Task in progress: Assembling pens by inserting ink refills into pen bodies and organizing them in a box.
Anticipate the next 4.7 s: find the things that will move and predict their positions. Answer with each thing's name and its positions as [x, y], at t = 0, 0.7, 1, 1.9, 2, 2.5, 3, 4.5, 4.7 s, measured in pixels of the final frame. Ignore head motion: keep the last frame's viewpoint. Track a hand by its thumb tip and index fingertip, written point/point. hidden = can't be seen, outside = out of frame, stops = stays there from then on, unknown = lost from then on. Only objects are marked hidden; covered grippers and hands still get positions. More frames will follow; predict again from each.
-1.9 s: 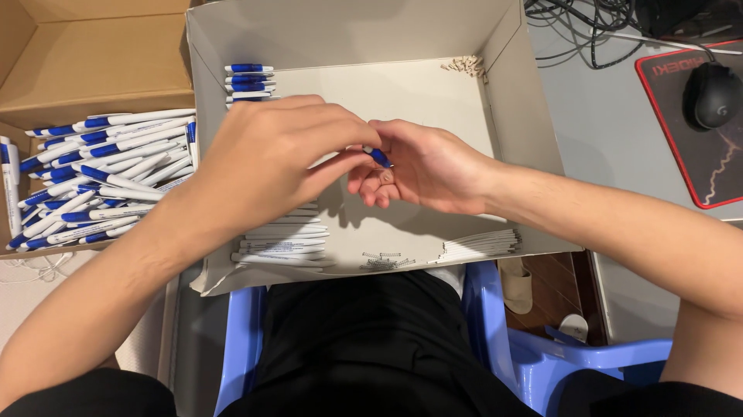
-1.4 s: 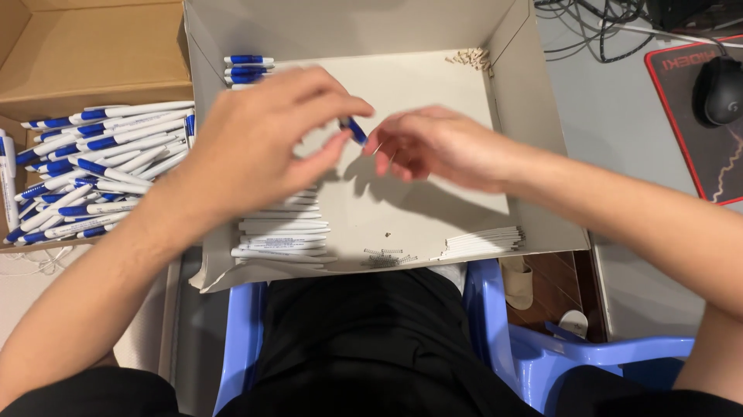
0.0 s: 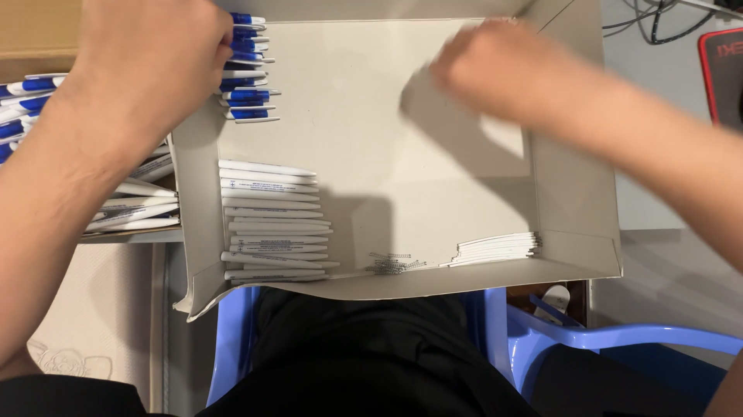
blue pen top with white clip: [244, 20] [222, 22] stops
white pen barrel: hidden hidden hidden hidden [228, 0] [415, 147] [419, 153] stops
blue pen top with white clip: hidden hidden hidden hidden [44, 39] [345, 151] [347, 158] [344, 163] [342, 160]
left hand: [196, 38]/[188, 55] [87, 52]/[89, 57] [71, 158]/[98, 128] unknown
right hand: [470, 78]/[466, 82] [503, 39]/[519, 36] [495, 88]/[512, 87] [527, 86]/[520, 78] [510, 87]/[506, 57] [428, 152]/[417, 138] [433, 159]/[425, 154] [430, 171]/[421, 152] [427, 174]/[414, 137]

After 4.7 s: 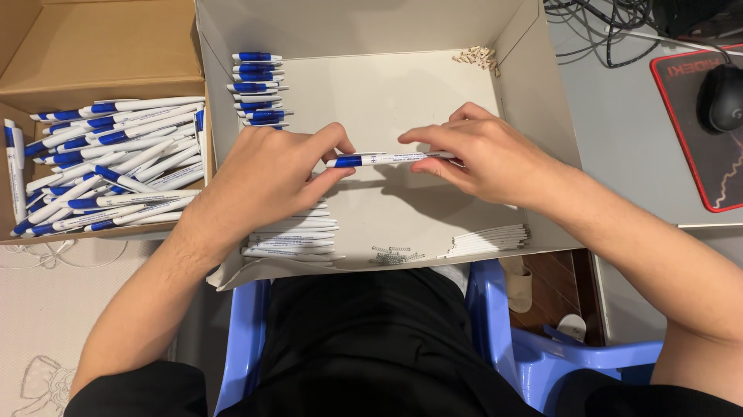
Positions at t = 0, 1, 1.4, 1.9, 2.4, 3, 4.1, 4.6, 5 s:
white pen barrel: [406, 158] [406, 157] [405, 158] [406, 158] [405, 155] [406, 157] [407, 171] [403, 172] [398, 175]
blue pen top with white clip: [345, 161] [349, 167] [357, 169] [345, 162] [349, 163] [346, 162] [350, 173] [342, 175] [335, 179]
left hand: [348, 169]/[340, 152] [348, 173]/[337, 179] [353, 172]/[333, 202] [354, 175]/[358, 156] [357, 171]/[347, 166] [353, 170]/[352, 156] [356, 180]/[355, 173] [349, 182]/[346, 173] [341, 185]/[341, 181]
right hand: [416, 172]/[404, 143] [419, 157]/[432, 164] [422, 150]/[433, 158] [417, 163]/[423, 162] [418, 160]/[421, 157] [418, 163]/[423, 158] [417, 172]/[424, 175] [419, 172]/[422, 170] [416, 182]/[423, 175]

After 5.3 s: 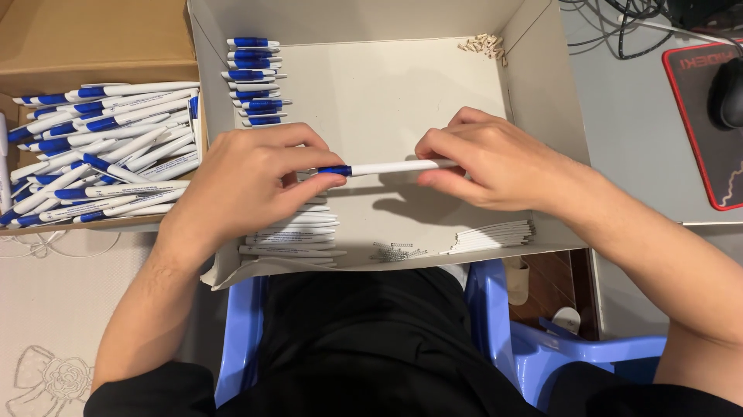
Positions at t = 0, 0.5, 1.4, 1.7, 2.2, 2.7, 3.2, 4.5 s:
white pen barrel: [401, 167] [404, 166] [405, 168] [405, 172] [407, 172] [407, 173] [414, 163] [441, 144]
right hand: [423, 176]/[427, 163] [420, 180]/[435, 162] [422, 177]/[431, 162] [422, 172]/[424, 172] [421, 174]/[417, 167] [423, 174]/[416, 169] [425, 171]/[422, 157] [404, 160]/[440, 171]

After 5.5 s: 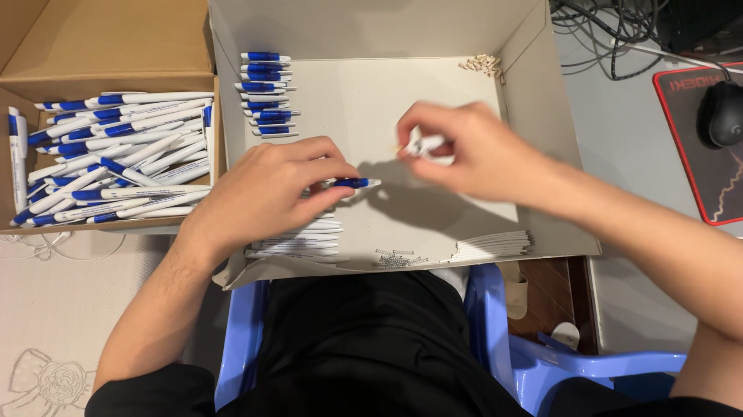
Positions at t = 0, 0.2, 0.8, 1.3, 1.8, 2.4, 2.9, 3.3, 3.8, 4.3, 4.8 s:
white pen barrel: [425, 145] [455, 88] [514, 32] [498, 33] [483, 34] [467, 79] [457, 117] [435, 132] [468, 121] [470, 98] [340, 158]
blue pen top with white clip: [351, 183] [349, 182] [351, 188] [351, 183] [343, 172] [282, 68] [274, 68] [266, 67] stops
small beige pen plunger: [398, 149] [423, 100] [491, 61] hidden hidden hidden hidden hidden hidden hidden hidden
thin white ink refill: hidden hidden hidden hidden hidden hidden hidden [391, 150] [391, 148] [350, 110] [323, 100]
small metal spring: hidden hidden hidden hidden hidden hidden hidden hidden [418, 139] [377, 92] [347, 78]
left hand: [352, 193]/[360, 181] [349, 193]/[355, 182] [348, 196]/[351, 190] [349, 192]/[352, 184] [344, 179]/[349, 168] [242, 51]/[255, 64] [311, 96]/[327, 71] [409, 162]/[394, 182] [381, 160]/[392, 176] [349, 127]/[362, 140] [314, 110]/[321, 107]
right hand: [407, 160]/[401, 153] [435, 103]/[436, 104] [502, 41]/[503, 54] [476, 48]/[464, 59] [467, 49]/[458, 58] [444, 94]/[450, 102] [461, 126]/[461, 112] [443, 131]/[444, 119] [469, 124]/[473, 110] [491, 107]/[460, 92] [354, 161]/[344, 161]

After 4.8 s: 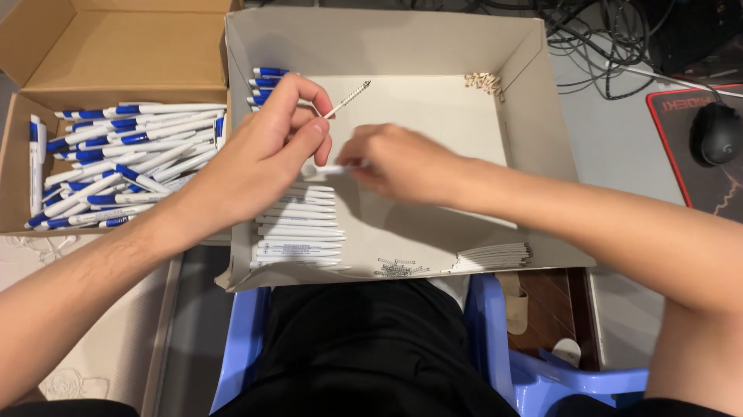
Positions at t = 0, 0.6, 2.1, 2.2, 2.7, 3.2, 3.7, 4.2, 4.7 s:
white pen barrel: [344, 169] [281, 248] hidden hidden hidden hidden hidden hidden hidden
thin white ink refill: [330, 115] [336, 123] [368, 159] [370, 160] [372, 174] [393, 177] [452, 210] [489, 245] hidden
small metal spring: [353, 95] [362, 108] [407, 216] [402, 222] [398, 233] [393, 245] stops
left hand: [321, 124]/[327, 122] [326, 132]/[331, 129] [353, 164]/[363, 165] [354, 163]/[366, 164] [359, 174]/[370, 177] [381, 183]/[383, 185] [334, 132]/[336, 124] [150, 136]/[147, 126] [165, 154]/[160, 154]
right hand: [357, 173]/[347, 172] [295, 252]/[292, 250] [422, 211]/[414, 214] [416, 218]/[409, 223] [404, 253]/[395, 263] [409, 185]/[404, 159] [472, 204]/[485, 207] [538, 223]/[527, 244] [522, 218]/[499, 228]

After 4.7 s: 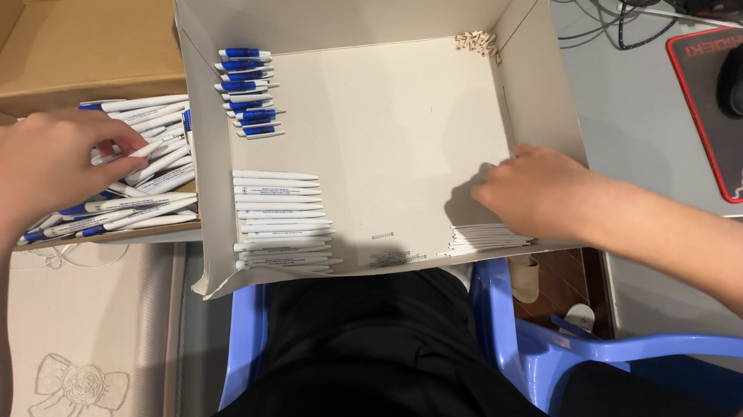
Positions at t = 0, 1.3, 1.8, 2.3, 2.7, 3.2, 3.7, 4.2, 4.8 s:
white and blue pen: [139, 152] [381, 136] [382, 136] [384, 140] [386, 141] [390, 142] [390, 143] [392, 140] [385, 145]
left hand: [139, 151]/[135, 151] [349, 156]/[347, 140] [342, 152]/[348, 146] [349, 160]/[348, 141] [352, 163]/[358, 134] [348, 149]/[348, 136] [360, 166]/[348, 150] [351, 153]/[351, 137] [355, 156]/[353, 140]
right hand: [523, 191]/[500, 203] [408, 135]/[406, 135] [403, 143]/[396, 133] [418, 143]/[388, 135] [414, 143]/[409, 147] [429, 142]/[422, 155] [411, 142]/[425, 155] [409, 145]/[407, 146] [409, 149]/[410, 144]

